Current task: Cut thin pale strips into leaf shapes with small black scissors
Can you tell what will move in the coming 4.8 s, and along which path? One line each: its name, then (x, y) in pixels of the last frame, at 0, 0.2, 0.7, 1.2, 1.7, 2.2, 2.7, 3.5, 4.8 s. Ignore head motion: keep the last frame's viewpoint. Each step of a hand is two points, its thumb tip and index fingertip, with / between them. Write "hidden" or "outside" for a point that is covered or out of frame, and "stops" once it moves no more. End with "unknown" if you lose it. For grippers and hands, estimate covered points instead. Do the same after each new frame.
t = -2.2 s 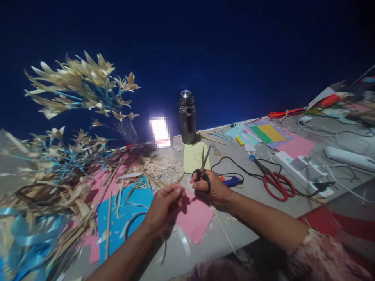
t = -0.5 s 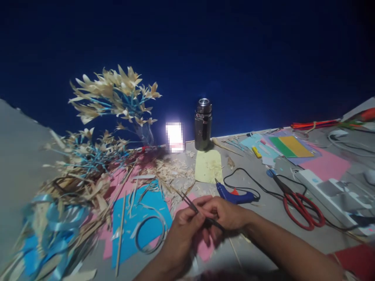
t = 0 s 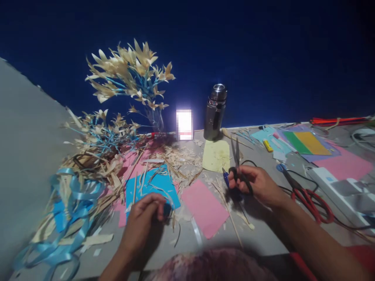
small black scissors: (238, 172) (234, 198) (248, 206) (205, 207) (200, 210) (196, 209) (198, 210) (198, 205) (202, 201)
left hand: (165, 201)/(166, 204) (146, 200)/(147, 200) (199, 213)/(202, 213) (179, 185)/(183, 186) (159, 174)/(163, 172) (151, 170)/(153, 156) (152, 151)/(153, 150) (145, 209)/(151, 205) (179, 200)/(183, 195)
right hand: (232, 188)/(228, 182) (234, 205)/(232, 198) (243, 208)/(245, 203) (213, 221)/(210, 220) (207, 221)/(210, 225) (206, 219)/(203, 219) (209, 218)/(203, 210) (208, 212)/(205, 207) (188, 222)/(192, 226)

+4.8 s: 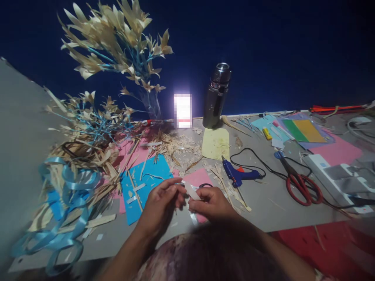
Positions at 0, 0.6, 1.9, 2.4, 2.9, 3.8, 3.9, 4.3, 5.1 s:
small black scissors: (203, 187) (197, 192) (194, 200) (202, 192) (214, 180) (199, 200) (199, 200) (198, 201) (201, 207)
thin pale strip piece: (191, 191) (181, 189) (176, 180) (178, 183) (194, 188) (187, 182) (187, 182) (186, 182) (182, 189)
left hand: (180, 186)/(183, 182) (187, 191)/(183, 192) (182, 182)/(176, 182) (186, 186)/(179, 185) (199, 192)/(196, 191) (190, 184)/(187, 187) (190, 184)/(186, 188) (189, 184)/(185, 188) (184, 189)/(179, 194)
right hand: (189, 206)/(193, 210) (205, 198)/(204, 193) (195, 217)/(198, 216) (195, 210)/(196, 205) (195, 193)/(201, 185) (198, 219)/(203, 220) (198, 220)/(203, 220) (196, 221)/(204, 219) (200, 228)/(211, 227)

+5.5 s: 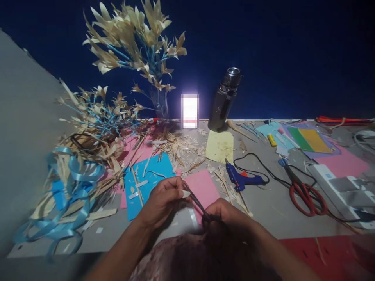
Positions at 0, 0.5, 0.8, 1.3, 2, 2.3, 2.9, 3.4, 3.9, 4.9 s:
thin pale strip piece: (186, 194) (186, 194) (185, 192) (184, 190) (182, 187) (181, 187) (180, 185) (183, 188) stops
left hand: (186, 194)/(181, 196) (188, 194)/(184, 194) (186, 190)/(181, 193) (185, 187)/(181, 192) (186, 189)/(179, 190) (186, 188)/(179, 190) (185, 188)/(178, 188) (190, 190)/(182, 195) stops
right hand: (203, 231)/(216, 230) (204, 233)/(216, 231) (203, 232)/(217, 229) (202, 231)/(215, 230) (201, 233)/(212, 230) (199, 233)/(212, 230) (199, 225)/(212, 227) (201, 237)/(215, 234) (207, 239)/(218, 234) (203, 239)/(218, 236)

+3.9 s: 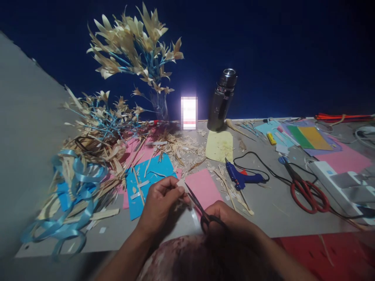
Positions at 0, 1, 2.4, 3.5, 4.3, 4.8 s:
small black scissors: (203, 212) (202, 212) (216, 187) (200, 202) (220, 184) (202, 201)
thin pale strip piece: (182, 185) (183, 185) (190, 190) (192, 184) (200, 197) (185, 185)
left hand: (184, 187)/(181, 193) (187, 186)/(183, 193) (195, 192)/(191, 193) (193, 185)/(190, 190) (200, 197)/(196, 200) (189, 185)/(186, 187)
right hand: (208, 236)/(218, 231) (203, 236)/(218, 232) (200, 204)/(203, 200) (198, 222)/(204, 223) (202, 197)/(206, 191) (198, 221)/(199, 218)

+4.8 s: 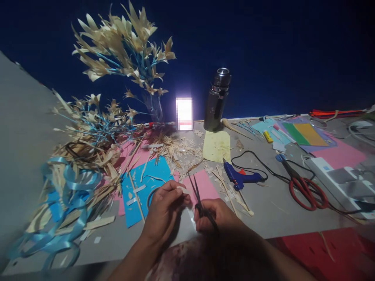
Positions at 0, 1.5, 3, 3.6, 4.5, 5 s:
small black scissors: (200, 205) (205, 199) (203, 209) (201, 211) (220, 183) (224, 178)
thin pale strip piece: (182, 189) (190, 190) (190, 193) (190, 196) (204, 195) (205, 191)
left hand: (186, 189)/(183, 191) (195, 192)/(190, 197) (194, 196)/(189, 200) (193, 198)/(189, 204) (207, 191)/(202, 197) (201, 181)/(206, 189)
right hand: (197, 226)/(197, 223) (201, 218)/(203, 218) (200, 230)/(214, 228) (199, 233)/(218, 231) (199, 203)/(206, 195) (206, 199)/(211, 191)

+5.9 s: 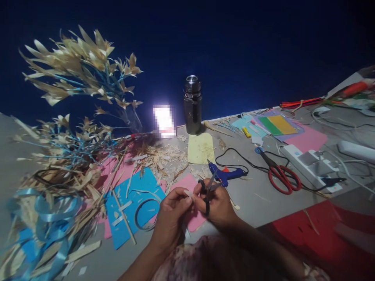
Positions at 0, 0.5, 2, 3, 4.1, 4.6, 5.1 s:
small black scissors: (208, 190) (187, 203) (185, 203) (195, 186) (199, 180) (233, 174) (263, 188)
thin pale strip piece: (188, 194) (173, 188) (173, 188) (175, 192) (189, 197) (180, 186) (169, 182)
left hand: (193, 198)/(189, 196) (176, 189)/(173, 195) (175, 189)/(173, 196) (177, 191)/(175, 198) (188, 198)/(186, 204) (181, 189)/(179, 193) (171, 185)/(168, 188)
right hand: (188, 201)/(195, 196) (185, 222)/(190, 222) (186, 224)/(191, 224) (181, 207)/(187, 203) (186, 201)/(189, 191) (224, 179)/(229, 178) (254, 190)/(264, 192)

